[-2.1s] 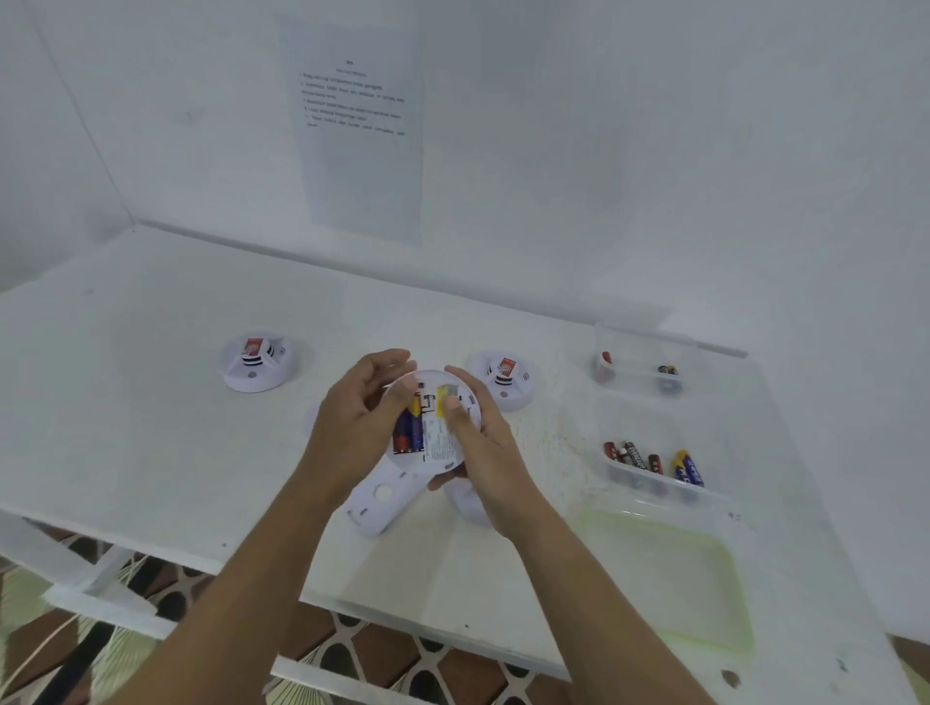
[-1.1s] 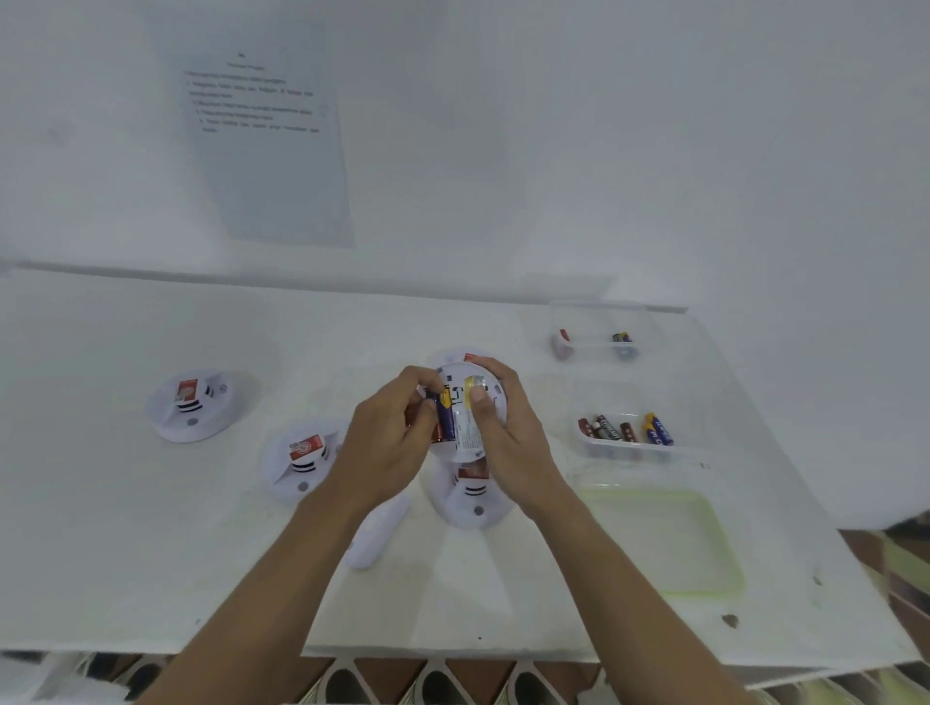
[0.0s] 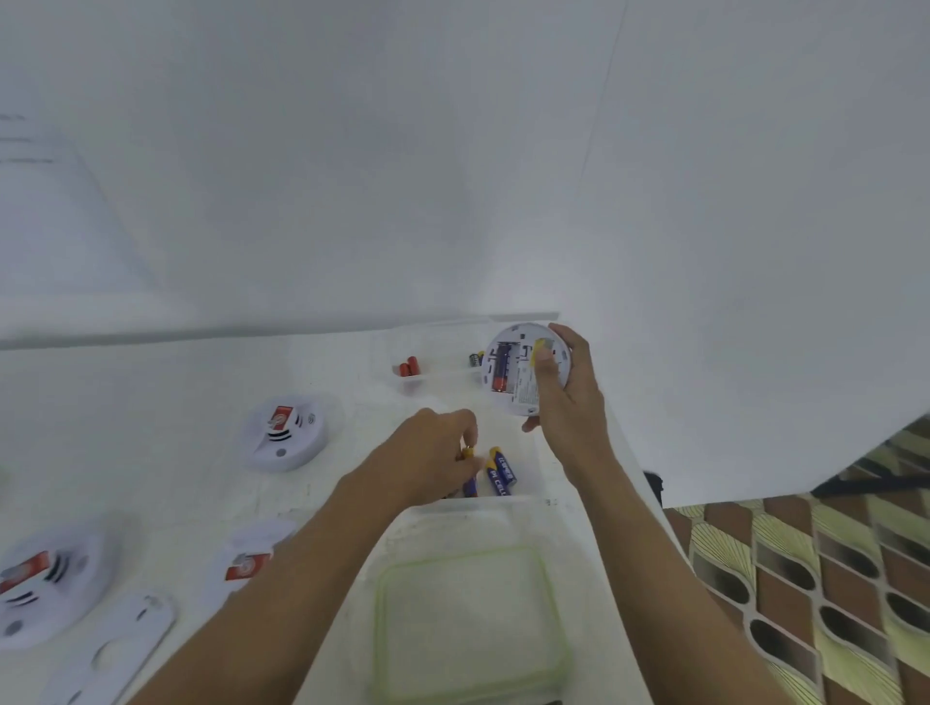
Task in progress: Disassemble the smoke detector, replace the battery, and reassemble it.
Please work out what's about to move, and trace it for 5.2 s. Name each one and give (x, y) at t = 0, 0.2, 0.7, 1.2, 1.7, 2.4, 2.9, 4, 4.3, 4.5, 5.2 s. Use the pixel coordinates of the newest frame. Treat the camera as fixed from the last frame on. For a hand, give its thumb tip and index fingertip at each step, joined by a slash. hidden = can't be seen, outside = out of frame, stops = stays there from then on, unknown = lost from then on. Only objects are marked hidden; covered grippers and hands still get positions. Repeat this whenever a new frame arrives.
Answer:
round white smoke detector: (525, 369) (530, 370) (532, 372) (549, 380) (554, 381) (550, 358) (550, 353) (554, 354) (555, 357) (556, 357) (565, 361)
dark blue and red battery: (501, 366) (506, 368) (512, 382) (525, 393) (481, 427) (471, 477) stops
black battery: (474, 360) (474, 360) (474, 360) (474, 360) (474, 360) (474, 360) (473, 358) (539, 356) (537, 366) (538, 368) (552, 361)
left hand: (486, 454)/(472, 442) (486, 413)/(482, 409) (505, 402)/(517, 377) (527, 409)/(532, 389) (477, 391)/(483, 402) (486, 346)/(483, 350) (482, 362)/(470, 357) (539, 332)/(535, 326) (537, 343)/(538, 336) (537, 350)/(535, 346) (483, 362)/(476, 360)
right hand: (545, 349)/(546, 328) (549, 348)/(548, 329) (546, 344)/(538, 327) (560, 348)/(548, 340) (573, 356)/(564, 342) (569, 337)/(562, 322) (570, 332)/(565, 314) (575, 329)/(567, 319) (575, 332)/(564, 323) (575, 333)/(563, 325) (587, 339)/(579, 327)

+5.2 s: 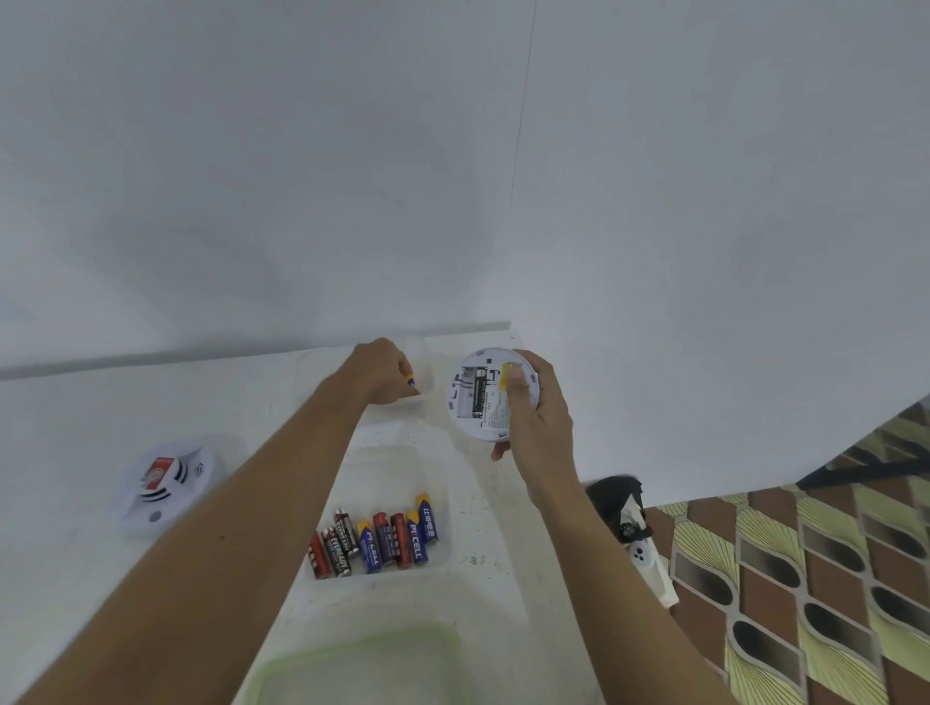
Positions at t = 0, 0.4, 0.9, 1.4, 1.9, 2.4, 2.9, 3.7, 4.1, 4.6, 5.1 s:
round white smoke detector: (493, 394) (475, 398) (424, 404) (307, 457) (77, 538) outside outside outside outside outside outside
black battery: (480, 392) (461, 396) (406, 401) (283, 459) (43, 550) outside outside outside hidden hidden hidden
blue and yellow battery: (411, 382) (392, 344) (384, 413) (258, 465) (18, 553) outside outside outside outside outside hidden
left hand: (412, 389)/(406, 385) (399, 356)/(392, 334) (380, 421)/(382, 401) (265, 487)/(255, 465) (28, 577)/(15, 514) outside outside outside outside outside outside
right hand: (516, 368)/(509, 353) (498, 371)/(491, 355) (447, 377)/(436, 364) (323, 421)/(314, 406) (89, 489)/(87, 468) outside outside/(16, 554) outside outside outside outside

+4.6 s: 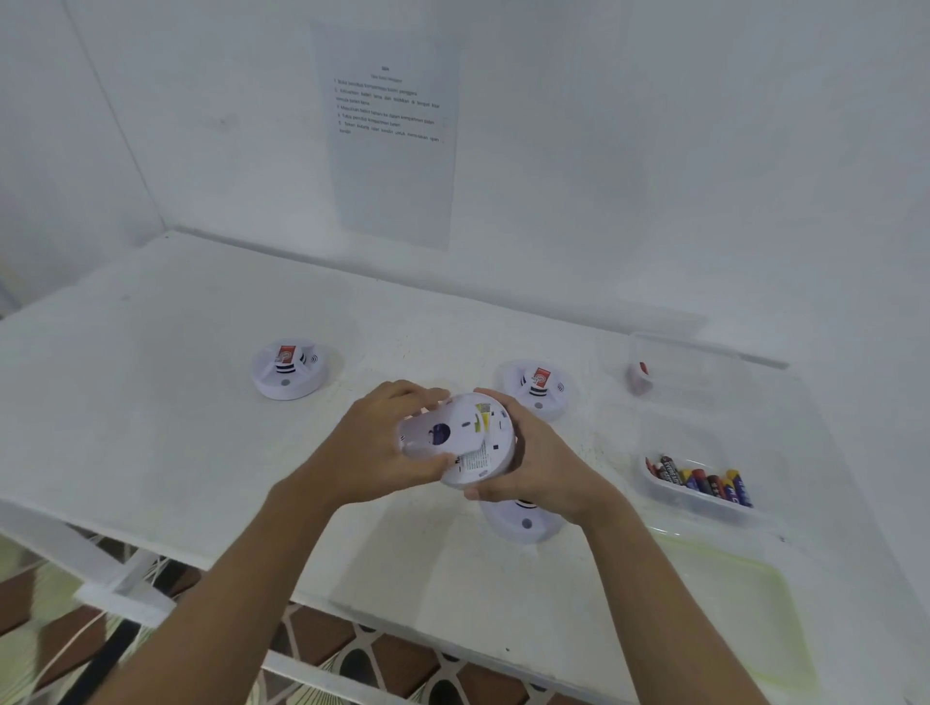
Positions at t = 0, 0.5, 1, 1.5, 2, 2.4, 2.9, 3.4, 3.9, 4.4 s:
round white smoke detector: (477, 439) (465, 434) (466, 420) (421, 379) (417, 383) (417, 386) (412, 384) (398, 377) (408, 350) (423, 336)
white oblong cover plate: (440, 432) (454, 430) (465, 411) hidden hidden hidden hidden hidden hidden hidden
left hand: (452, 461)/(452, 395) (472, 453)/(463, 394) (423, 440)/(450, 378) (381, 364)/(384, 332) (424, 419)/(390, 344) (425, 421)/(392, 347) (417, 420)/(390, 346) (406, 411)/(375, 335) (386, 360)/(387, 314) (406, 351)/(399, 303)
right hand: (472, 494)/(469, 404) (461, 489)/(459, 393) (458, 456)/(462, 394) (465, 395)/(461, 356) (456, 401)/(461, 355) (454, 403)/(460, 356) (449, 402)/(455, 356) (439, 393)/(443, 350) (447, 363)/(448, 326) (459, 344)/(459, 307)

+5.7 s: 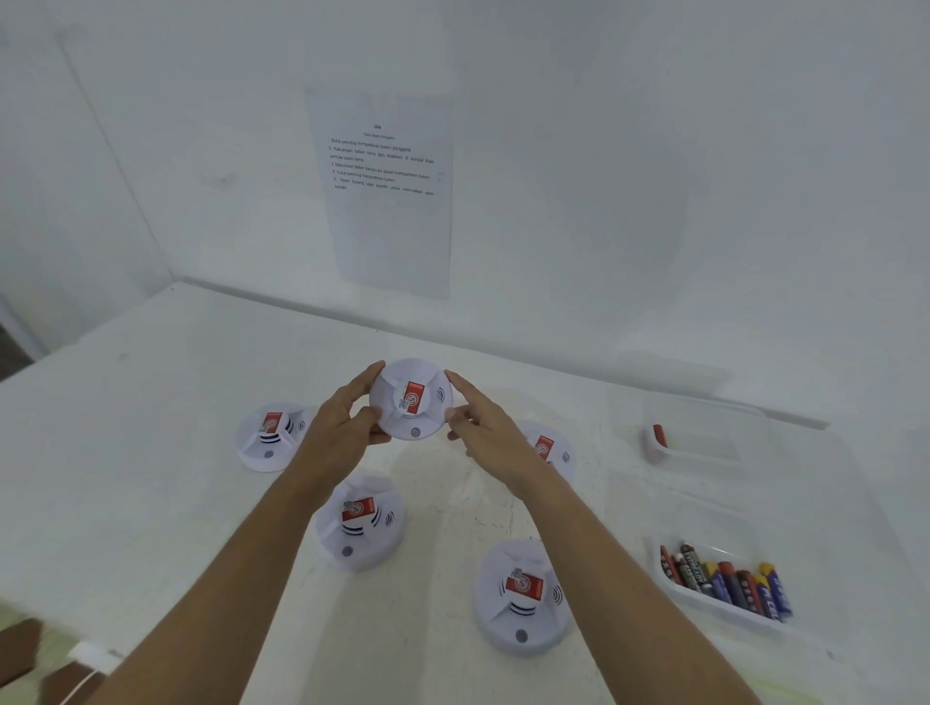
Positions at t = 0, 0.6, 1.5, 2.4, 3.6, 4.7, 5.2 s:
round white smoke detector: (273, 435) (273, 435) (273, 435) (273, 435) (341, 456) (717, 696) (661, 685)
white oblong cover plate: hidden hidden hidden hidden hidden (705, 696) (642, 677)
left hand: (376, 407)/(385, 365) (379, 403)/(385, 364) (388, 389)/(392, 397) (230, 469)/(229, 435) (279, 485)/(284, 456) outside/(703, 671) outside/(620, 652)
right hand: (451, 407)/(445, 369) (449, 406)/(445, 371) (440, 420)/(439, 427) (309, 436)/(302, 401) (312, 500)/(356, 410) outside/(682, 622) outside/(636, 620)

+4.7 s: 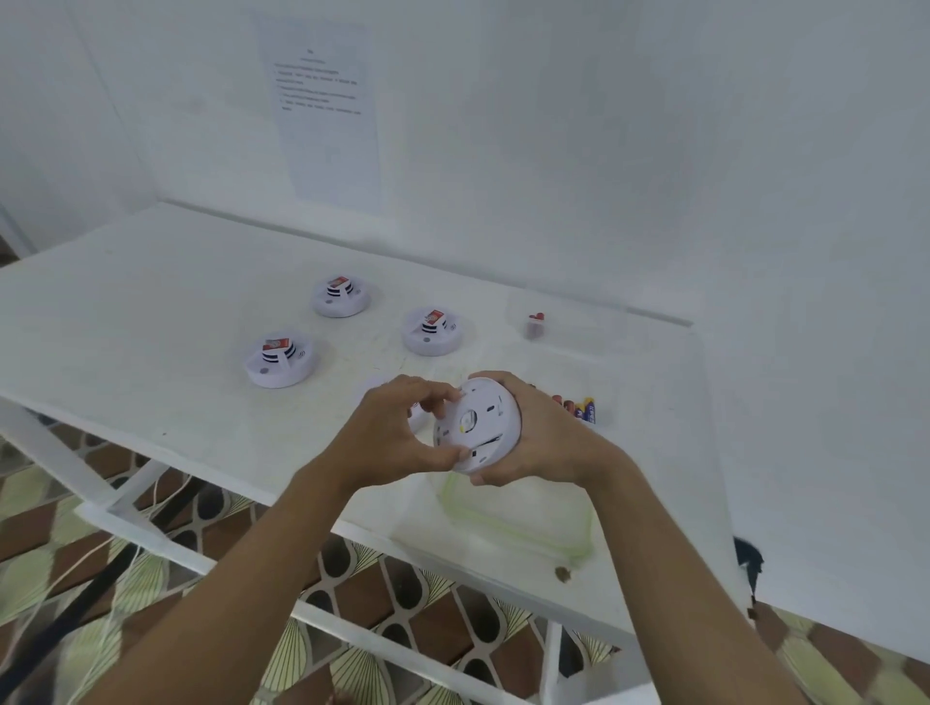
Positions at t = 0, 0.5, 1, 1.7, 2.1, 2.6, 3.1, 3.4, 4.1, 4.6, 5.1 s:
round white smoke detector: (481, 424) (448, 420) (421, 384) (407, 380) (399, 382) (430, 382) (470, 388) (512, 403) (640, 412) (659, 411) (653, 417)
white oblong cover plate: (471, 422) (438, 418) (334, 387) hidden hidden (314, 415) stops
dark blue and red battery: hidden hidden (434, 386) (424, 385) (410, 397) (429, 399) (461, 405) (498, 415) hidden hidden hidden
green battery: hidden hidden (437, 381) (426, 377) (409, 401) (413, 402) (448, 408) (488, 419) (615, 410) (629, 417) (627, 427)
left hand: (466, 456)/(463, 397) (439, 453)/(425, 403) (344, 409)/(322, 393) (362, 378)/(381, 397) (369, 361)/(380, 362) (414, 367)/(402, 349) (450, 376)/(449, 374) (484, 371)/(488, 386) (569, 395)/(560, 375) (622, 428)/(636, 412) (624, 443)/(627, 447)
right hand: (475, 480)/(470, 386) (448, 470)/(439, 385) (413, 433)/(423, 349) (389, 429)/(414, 352) (422, 373)/(428, 359) (462, 378)/(459, 366) (482, 359)/(482, 345) (527, 374)/(531, 353) (669, 393)/(678, 384) (687, 384)/(690, 365) (678, 389)/(666, 375)

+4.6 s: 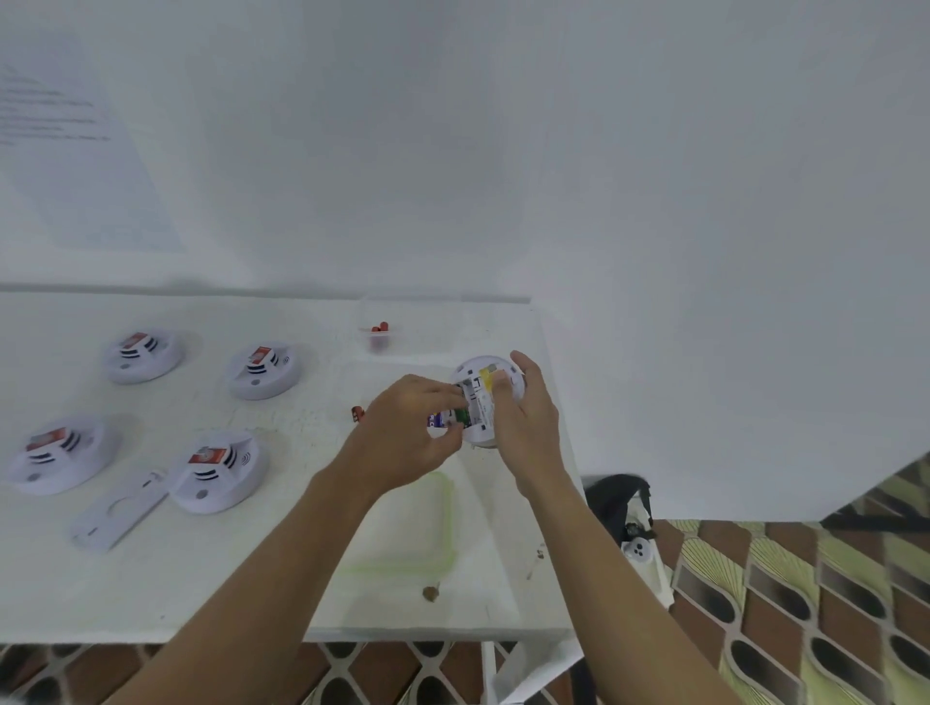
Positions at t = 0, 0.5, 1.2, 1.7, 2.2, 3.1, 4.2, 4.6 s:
round white smoke detector: (488, 400) (481, 408) (466, 391) (461, 353) (450, 337) (456, 320) stops
green battery: (462, 414) (459, 426) (437, 400) (397, 384) (387, 414) stops
red battery: (384, 327) (384, 327) (384, 327) (384, 327) (384, 327) (412, 338) (439, 305) (440, 328)
left hand: (455, 427)/(467, 407) (456, 444)/(461, 446) (437, 408)/(451, 386) (402, 346)/(392, 377) (394, 362)/(394, 371) (407, 334)/(395, 323) (435, 290)/(433, 280) (430, 306)/(434, 298)
right hand: (505, 368)/(509, 347) (496, 376)/(487, 364) (477, 360)/(471, 345) (477, 322)/(477, 313) (466, 308)/(466, 299) (472, 294)/(475, 287) (472, 288)/(470, 282) (466, 295)/(461, 287)

